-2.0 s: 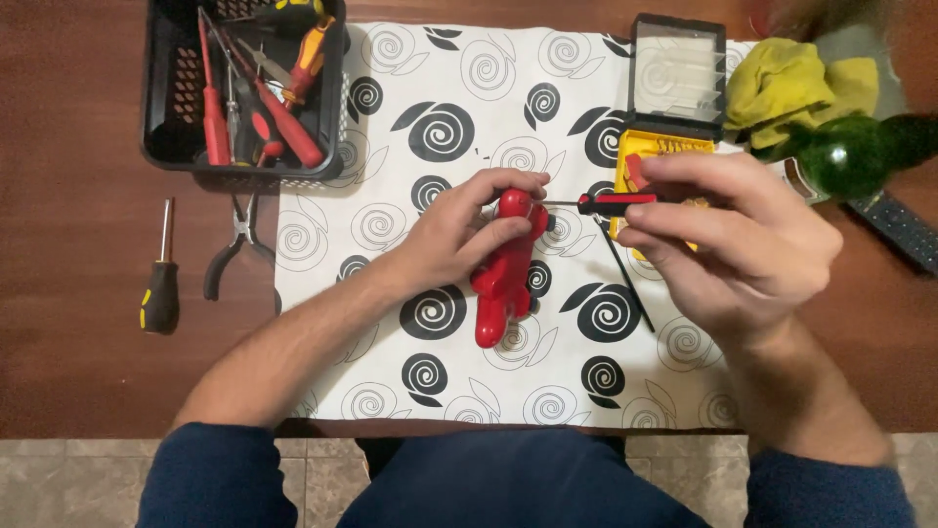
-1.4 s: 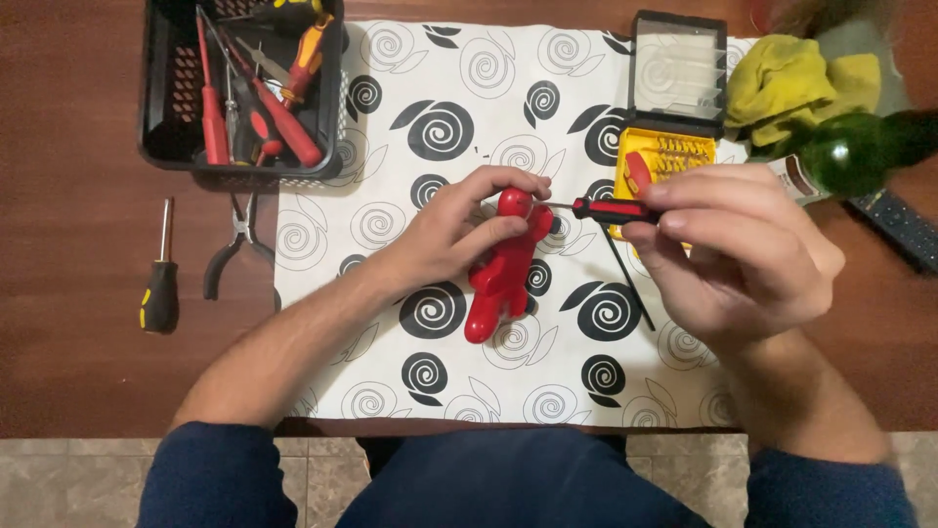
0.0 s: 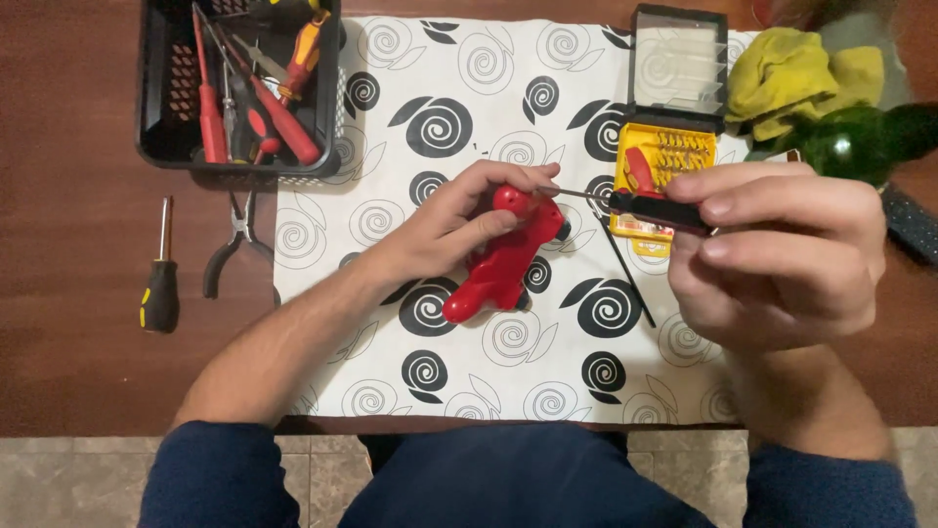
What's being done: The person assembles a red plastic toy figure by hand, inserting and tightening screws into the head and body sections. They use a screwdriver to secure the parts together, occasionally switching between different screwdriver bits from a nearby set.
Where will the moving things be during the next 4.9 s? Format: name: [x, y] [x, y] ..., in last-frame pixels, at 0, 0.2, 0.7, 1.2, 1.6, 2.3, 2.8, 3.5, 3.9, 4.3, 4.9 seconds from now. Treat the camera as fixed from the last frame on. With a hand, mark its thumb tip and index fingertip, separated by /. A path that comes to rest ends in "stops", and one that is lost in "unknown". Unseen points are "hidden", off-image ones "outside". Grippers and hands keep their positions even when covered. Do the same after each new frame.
red game controller: [504, 257] [503, 254] [500, 251] [500, 262] [517, 255] [528, 222] [528, 218] [519, 213] [515, 183] [512, 209] [525, 196]
red and black screwdriver: [639, 207] [635, 209] [629, 215] [605, 214] [591, 210] [573, 206] [575, 205] [582, 199] [604, 181] [594, 189] [600, 194]
left hand: [517, 214]/[537, 189] [511, 214]/[533, 189] [501, 203]/[521, 181] [525, 234]/[513, 178] [523, 219]/[528, 165] [535, 221]/[515, 127] [529, 213]/[519, 128] [521, 200]/[515, 135] [500, 164]/[506, 136] [495, 168]/[507, 143] [536, 248]/[530, 174]
right hand: [684, 243]/[721, 249] [675, 237]/[711, 248] [666, 242]/[706, 247] [619, 159]/[592, 164] [511, 246]/[541, 169] [523, 225]/[519, 200] [526, 224]/[517, 190] [521, 213]/[523, 181] [542, 177]/[554, 161] [535, 222]/[542, 131] [533, 235]/[539, 156]

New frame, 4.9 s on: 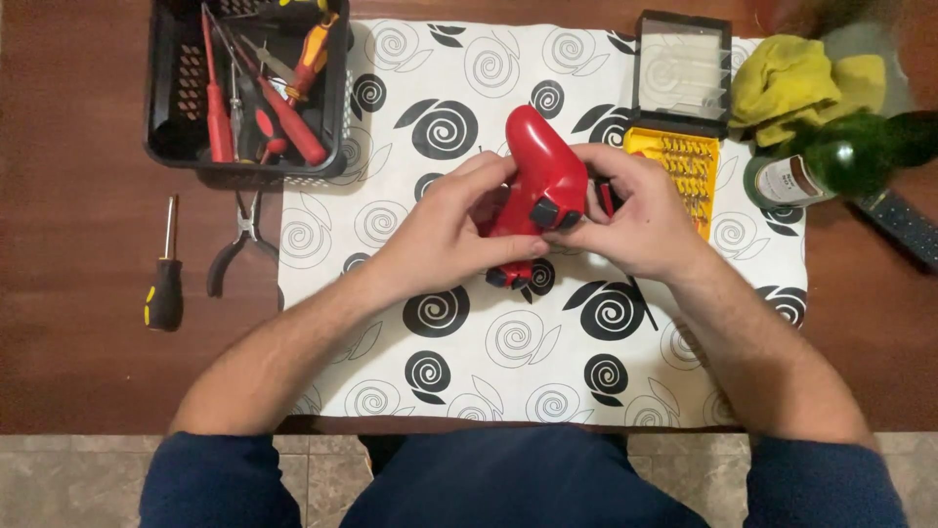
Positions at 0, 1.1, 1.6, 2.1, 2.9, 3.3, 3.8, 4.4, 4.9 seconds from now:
red game controller: [531, 198] [542, 222] [543, 225] [517, 196] [523, 233] [523, 233] [525, 243] [535, 257] [528, 305]
red and black screwdriver: [605, 197] [608, 204] [607, 205] [603, 218] [619, 215] [620, 208] [620, 210] [623, 212] [612, 239]
left hand: [541, 249]/[535, 176] [550, 266]/[543, 188] [549, 241]/[545, 190] [533, 207]/[502, 165] [530, 283]/[532, 252] [535, 271]/[533, 251] [543, 280]/[532, 259] [536, 293]/[513, 145] [525, 281]/[544, 212]
right hand: [538, 236]/[545, 159] [553, 230]/[552, 179] [552, 228]/[545, 183] [520, 248]/[548, 175] [557, 228]/[560, 192] [551, 235]/[558, 173] [556, 223]/[557, 168] [558, 225]/[557, 173] [556, 258]/[546, 209]

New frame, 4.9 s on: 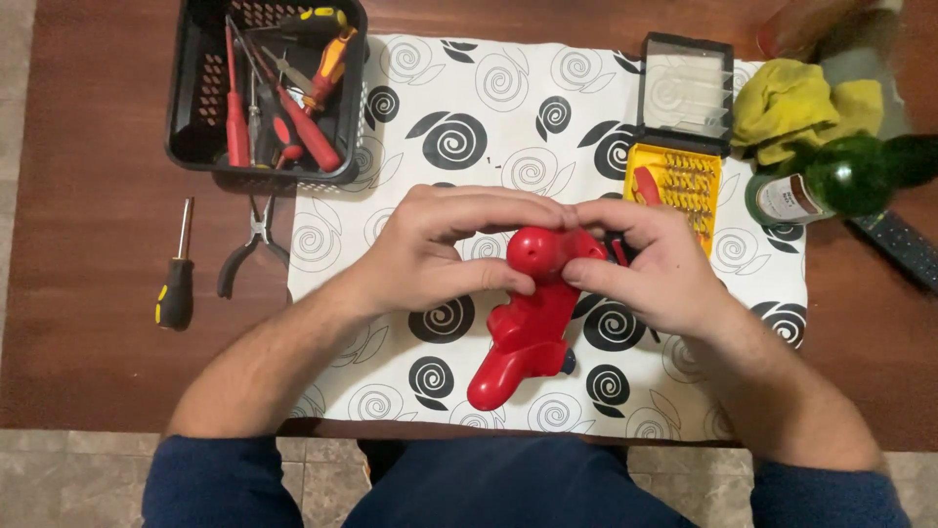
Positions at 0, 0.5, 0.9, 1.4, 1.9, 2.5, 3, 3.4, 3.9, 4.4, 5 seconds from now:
red game controller: [536, 312] [537, 318] [537, 319] [539, 319] [541, 317] [627, 386] [632, 390] [626, 380] [538, 311] [511, 297] [505, 284]
red and black screwdriver: [619, 251] [628, 261] [631, 262] [634, 263] [634, 264] [677, 287] [675, 286] [671, 276] [699, 210] [751, 278] [672, 257]
left hand: [535, 288]/[555, 221] [535, 305]/[560, 239] [534, 304]/[561, 237] [533, 294]/[561, 234] [532, 283]/[554, 221] [567, 382]/[566, 312] [573, 395]/[566, 324] [564, 370]/[565, 297] [535, 273]/[545, 210] [547, 248]/[567, 212] [547, 245]/[561, 205]
right hand: [564, 268]/[555, 220] [570, 285]/[571, 228] [570, 284]/[571, 229] [568, 283]/[570, 235] [570, 280]/[569, 231] [644, 314]/[609, 287] [635, 306]/[607, 287] [630, 290]/[606, 284] [695, 206]/[669, 163] [745, 265]/[794, 284] [657, 249]/[639, 242]

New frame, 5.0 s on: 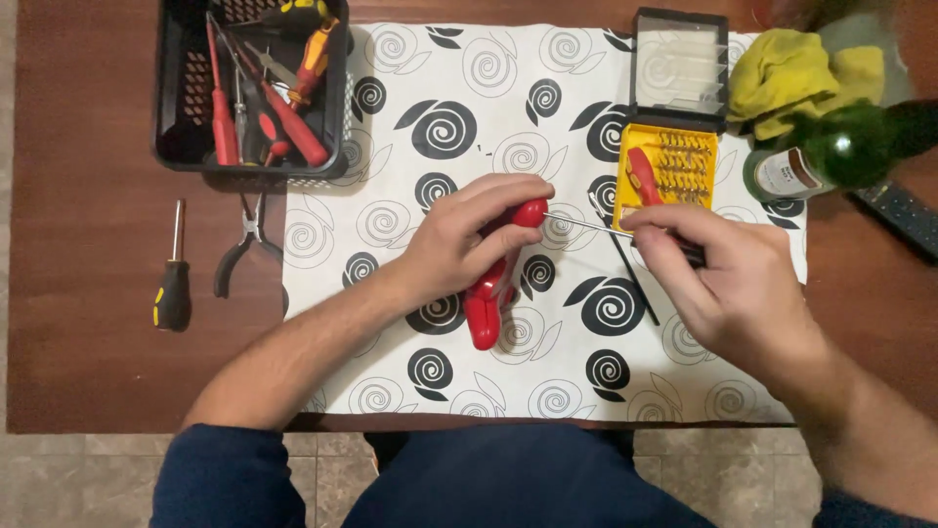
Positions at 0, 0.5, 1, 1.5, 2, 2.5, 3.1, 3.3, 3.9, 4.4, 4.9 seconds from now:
red game controller: [495, 274] [499, 269] [496, 263] [497, 278] [492, 291] [493, 294] [493, 305] [491, 314] [484, 322] stops
red and black screwdriver: [663, 241] [612, 217] [598, 215] [610, 219] [606, 223] [597, 228] [605, 257] [616, 269] [616, 298] [682, 331] [610, 310]
left hand: [536, 233]/[549, 191] [525, 219]/[531, 180] [519, 208]/[530, 172] [523, 223]/[539, 186] [512, 228]/[534, 184] [514, 232]/[538, 189] [515, 245]/[542, 202] [514, 263]/[549, 216] [512, 269]/[551, 228] stops
right hand: [647, 232]/[629, 226] [598, 235]/[592, 209] [601, 236]/[597, 216] [633, 238]/[613, 227] [595, 272]/[631, 240] [610, 274]/[649, 240] [618, 300]/[687, 302] [630, 349]/[664, 304] [637, 417]/[674, 377] [719, 437]/[769, 404] [677, 370]/[620, 335]

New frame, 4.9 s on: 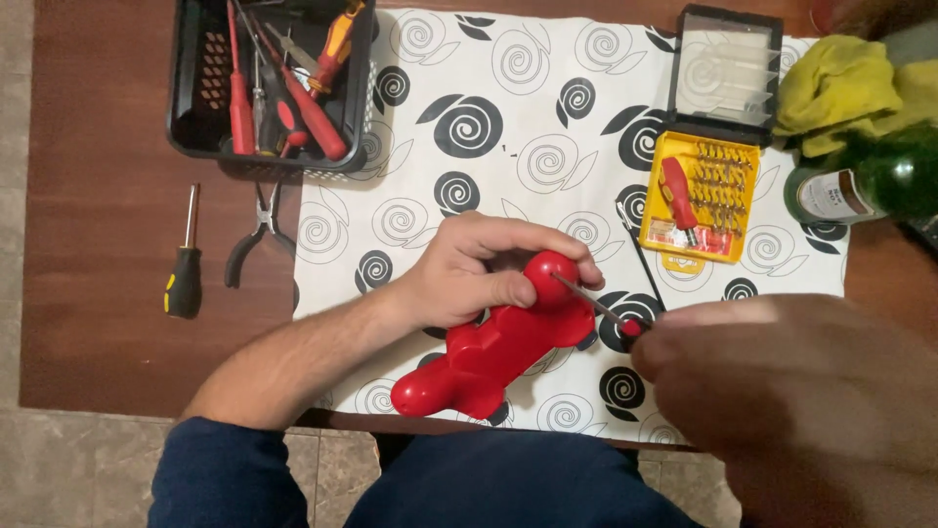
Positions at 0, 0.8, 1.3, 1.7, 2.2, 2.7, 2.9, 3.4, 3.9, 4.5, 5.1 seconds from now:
red game controller: [500, 342] [505, 339] [500, 340] [502, 343] [498, 348] [508, 333] [514, 323] [518, 305] [508, 303] [509, 302] [507, 273]
red and black screwdriver: [636, 331] [599, 307] [648, 336] [616, 321] [650, 351] [619, 328] [618, 257] [620, 220] [620, 240] [615, 240] [673, 209]
left hand: [535, 293]/[580, 252] [540, 287]/[583, 248] [534, 287]/[579, 247] [539, 291]/[580, 254] [533, 296]/[583, 258] [541, 277]/[582, 240] [551, 264]/[579, 233] [543, 244]/[570, 218] [541, 245]/[566, 216] [542, 245]/[566, 214] [547, 225]/[546, 171]
right hand: [705, 402]/[645, 360] [705, 431]/[636, 308] [678, 455]/[689, 412] [646, 419]/[645, 387] [648, 409]/[617, 364] [619, 395]/[654, 327] [629, 269]/[612, 265] [615, 269]/[623, 179] [643, 276]/[621, 263] [630, 252]/[618, 247] [684, 215]/[659, 201]

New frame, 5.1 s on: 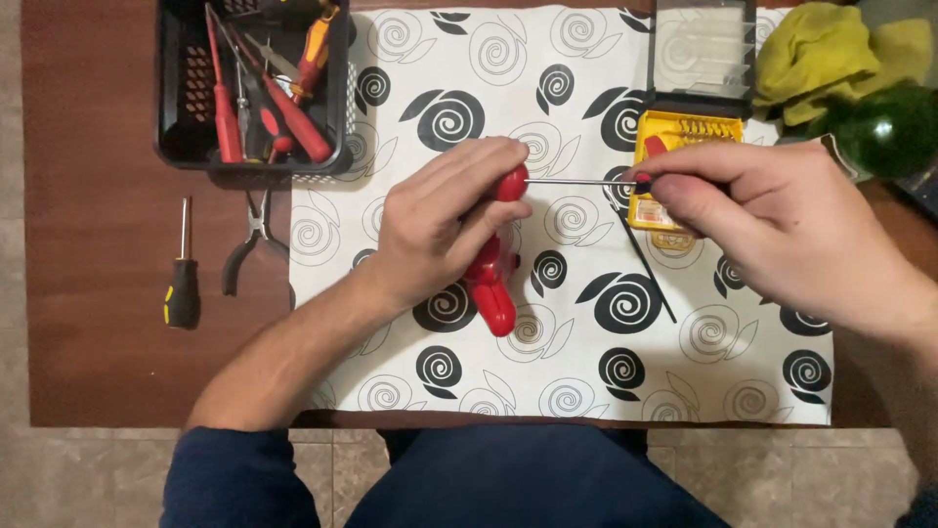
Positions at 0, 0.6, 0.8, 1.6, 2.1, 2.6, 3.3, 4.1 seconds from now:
red game controller: [491, 257] [495, 261] [498, 259] [511, 271] [507, 263] [512, 266] [507, 260] [506, 261]
red and black screwdriver: [652, 183] [659, 187] [648, 185] [610, 204] [611, 201] [604, 181] [609, 189] [612, 175]
left hand: [527, 206]/[521, 153] [543, 214]/[533, 165] [547, 218]/[536, 168] [533, 212]/[535, 170] [530, 196]/[537, 177] [536, 207]/[537, 177] [527, 195]/[529, 159] [526, 189]/[530, 186]
right hand: [663, 188]/[639, 177] [687, 180]/[632, 166] [638, 171]/[612, 187] [613, 209]/[594, 202] [598, 192]/[607, 222] [630, 163]/[616, 174] [588, 189]/[612, 190] [616, 170]/[629, 120]

